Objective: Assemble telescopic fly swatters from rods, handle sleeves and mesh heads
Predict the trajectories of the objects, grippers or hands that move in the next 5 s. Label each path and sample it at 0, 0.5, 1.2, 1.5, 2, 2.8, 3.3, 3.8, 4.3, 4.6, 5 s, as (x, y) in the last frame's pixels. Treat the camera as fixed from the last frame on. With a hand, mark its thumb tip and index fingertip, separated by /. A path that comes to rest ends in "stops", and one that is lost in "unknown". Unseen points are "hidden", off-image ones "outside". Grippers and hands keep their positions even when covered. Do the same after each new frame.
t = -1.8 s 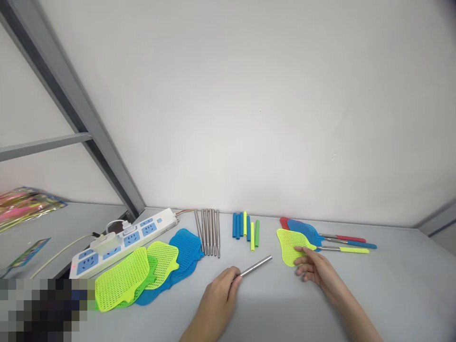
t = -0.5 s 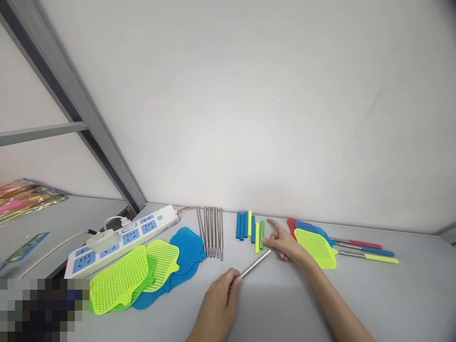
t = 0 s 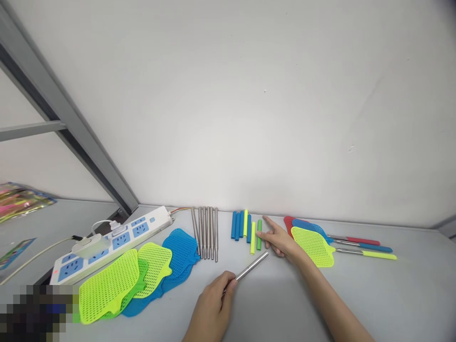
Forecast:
steel telescopic rod: (249, 268) (249, 267) (244, 259) (244, 259) (245, 261) (245, 261) (245, 263) (244, 275) (253, 290) (253, 298) (253, 306)
green handle sleeve: (259, 235) (262, 236) (271, 231) (270, 233) (268, 234) (269, 233) (270, 234) (263, 253) (265, 268) (263, 276) (260, 285)
left hand: (236, 280)/(239, 291) (235, 280)/(239, 291) (232, 277)/(235, 289) (233, 278)/(236, 287) (233, 278)/(237, 288) (233, 278)/(236, 286) (234, 280)/(236, 291) (237, 283)/(236, 299) (250, 298)/(249, 330) (249, 298)/(250, 331) (248, 303)/(251, 339)
right hand: (260, 232)/(265, 217) (262, 234)/(264, 222) (283, 221)/(279, 225) (280, 222)/(278, 228) (278, 224)/(277, 229) (280, 222)/(276, 226) (283, 222)/(278, 223) (272, 223)/(270, 232) (274, 223)/(273, 233) (270, 227)/(273, 245) (269, 230)/(274, 250)

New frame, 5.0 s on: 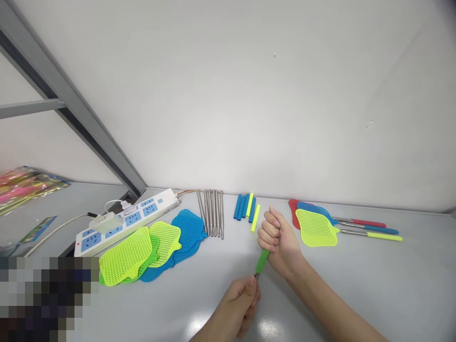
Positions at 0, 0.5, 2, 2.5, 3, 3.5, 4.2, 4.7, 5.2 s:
steel telescopic rod: (256, 276) hidden hidden (257, 274) (258, 285) (237, 254) (242, 248) stops
green handle sleeve: (264, 256) (261, 260) (262, 271) (267, 258) (266, 271) (260, 246) (267, 243) stops
left hand: (252, 272)/(254, 302) (254, 273)/(252, 299) (254, 272)/(254, 302) (256, 276)/(254, 300) (255, 281)/(252, 307) (241, 255)/(242, 259) (242, 253)/(244, 239) (234, 255)/(233, 232) (235, 254)/(238, 241)
right hand: (274, 209)/(277, 227) (270, 215)/(275, 234) (271, 229)/(275, 247) (281, 218)/(287, 239) (282, 226)/(287, 248) (274, 230)/(270, 242) (301, 243)/(291, 232) (298, 246)/(290, 229) (296, 246)/(287, 232)

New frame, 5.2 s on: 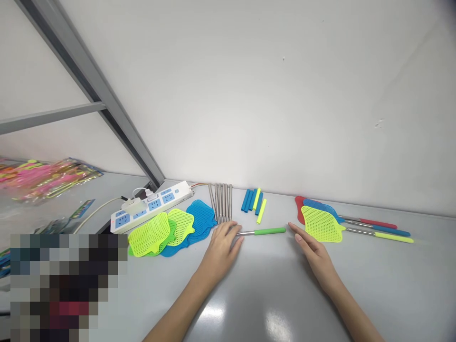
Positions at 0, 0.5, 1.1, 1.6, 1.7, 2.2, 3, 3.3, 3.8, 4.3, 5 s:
steel telescopic rod: (247, 233) (248, 237) (261, 248) (267, 235) (266, 235) (266, 236) (266, 235) (266, 235) (267, 235) (267, 236) (276, 248)
green handle sleeve: (270, 231) (270, 236) (282, 252) (293, 239) (292, 239) (293, 239) (293, 239) (293, 239) (294, 238) (294, 239) (306, 239)
green mesh swatter head: (168, 234) (168, 234) (168, 234) (168, 234) (168, 234) (168, 234) (191, 235) (197, 236) (197, 233) (219, 220) (236, 236)
neon yellow mesh swatter head: (150, 235) (150, 235) (150, 235) (150, 235) (150, 235) (150, 235) (170, 230) (170, 230) stops
left hand: (241, 239)/(245, 229) (242, 236)/(247, 240) (255, 248)/(261, 249) (234, 231)/(238, 230) (229, 228)/(232, 226) (195, 247)/(188, 233) (200, 233)/(203, 228) (206, 233)/(208, 229) (209, 235)/(213, 230) (228, 234)/(234, 229) (263, 252)/(267, 247)
right hand: (298, 236)/(291, 225) (302, 236)/(294, 228) (291, 246)/(281, 239) (303, 235)/(299, 232) (303, 235)/(299, 232) (303, 234)/(298, 231) (304, 234)/(298, 232) (304, 234)/(298, 231) (304, 234)/(298, 231) (304, 234)/(299, 230) (312, 233)/(305, 230)

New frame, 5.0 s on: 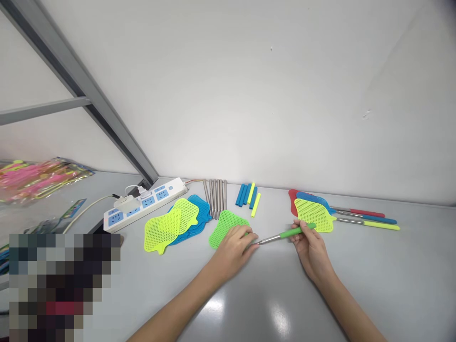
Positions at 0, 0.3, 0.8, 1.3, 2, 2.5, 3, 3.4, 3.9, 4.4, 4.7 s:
steel telescopic rod: (269, 239) (271, 241) (274, 237) (275, 239) (278, 231) (277, 232) (275, 231) (276, 231) (278, 232) (277, 233) (283, 237)
green handle sleeve: (298, 230) (300, 231) (304, 229) (304, 230) (306, 229) (305, 228) (305, 228) (306, 228) (306, 228) (306, 228) (311, 231)
green mesh swatter head: (228, 229) (235, 233) (236, 232) (235, 243) (233, 230) (233, 230) (233, 229) (234, 229) (235, 232) (236, 236) (241, 242)
left hand: (256, 244)/(260, 239) (236, 229)/(235, 218) (233, 235)/(230, 222) (232, 227)/(232, 220) (220, 219)/(224, 222) (221, 219)/(225, 220) (221, 217)/(227, 217) (227, 220)/(235, 221) (235, 227)/(240, 224) (236, 228)/(240, 224) (241, 234)/(247, 231)
right hand: (303, 224)/(296, 222) (307, 223)/(300, 222) (310, 222)/(306, 222) (311, 222)/(307, 222) (315, 222)/(309, 221) (314, 222)/(308, 221) (314, 221)/(307, 221) (315, 221)/(308, 221) (313, 222)/(307, 221) (311, 221)/(307, 222) (318, 222)/(320, 230)

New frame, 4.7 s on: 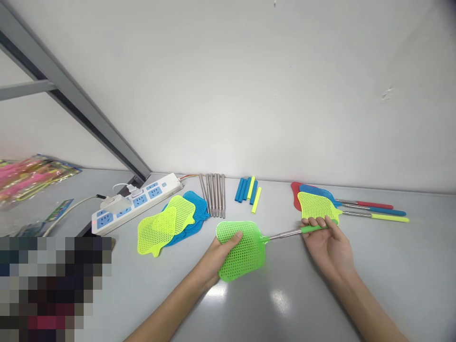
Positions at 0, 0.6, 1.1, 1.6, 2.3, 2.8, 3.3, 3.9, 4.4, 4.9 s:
steel telescopic rod: (286, 235) (294, 246) (294, 248) (294, 250) (303, 248) (295, 234) (274, 229) (269, 233) (273, 237) (273, 235)
green handle sleeve: (317, 227) (327, 238) (328, 239) (329, 243) (341, 237) (326, 235) (311, 235) (306, 242) (311, 245) (311, 243)
green mesh swatter head: (242, 249) (250, 263) (250, 264) (250, 265) (256, 267) (248, 237) (232, 224) (221, 226) (224, 229) (225, 228)
left hand: (241, 234)/(248, 230) (254, 251)/(259, 244) (254, 251)/(258, 245) (254, 251)/(256, 247) (256, 255)/(263, 248) (234, 230)/(245, 228) (233, 227)/(246, 226) (225, 227)/(229, 236) (230, 229)/(227, 247) (235, 230)/(228, 245)
right hand: (324, 218)/(327, 226) (326, 225)/(333, 245) (325, 226)/(332, 246) (327, 231)/(334, 252) (337, 224)/(348, 241) (333, 223)/(338, 226) (311, 224)/(299, 221) (303, 232)/(287, 230) (306, 236)/(295, 240) (307, 230)/(293, 237)

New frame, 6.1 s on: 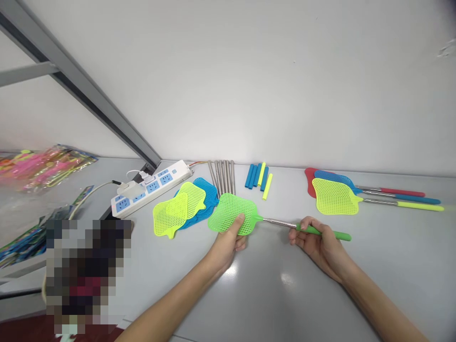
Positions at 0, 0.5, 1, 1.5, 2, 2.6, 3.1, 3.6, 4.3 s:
steel telescopic rod: (282, 223) (281, 225) (282, 225) (290, 227) (291, 229) (285, 240) (279, 251) (284, 253) (283, 249)
green handle sleeve: (323, 233) (325, 236) (322, 235) (325, 233) (327, 234) (324, 245) (324, 264) (331, 261) (332, 259)
green mesh swatter head: (234, 215) (233, 214) (228, 215) (233, 219) (231, 222) (224, 232) (223, 237) (229, 247) (231, 242)
left hand: (248, 216)/(236, 229) (245, 215)/(235, 231) (248, 222)/(258, 225) (258, 230)/(270, 221) (258, 233)/(272, 223) (263, 240)/(267, 237) (269, 245)/(269, 258) (273, 245)/(276, 270) (270, 240)/(267, 264)
right hand: (311, 220)/(305, 231) (311, 223)/(304, 234) (314, 224)/(294, 224) (312, 220)/(304, 222) (314, 222)/(307, 226) (301, 231)/(292, 236) (287, 244)/(280, 249) (288, 242)/(290, 260) (287, 240)/(287, 256)

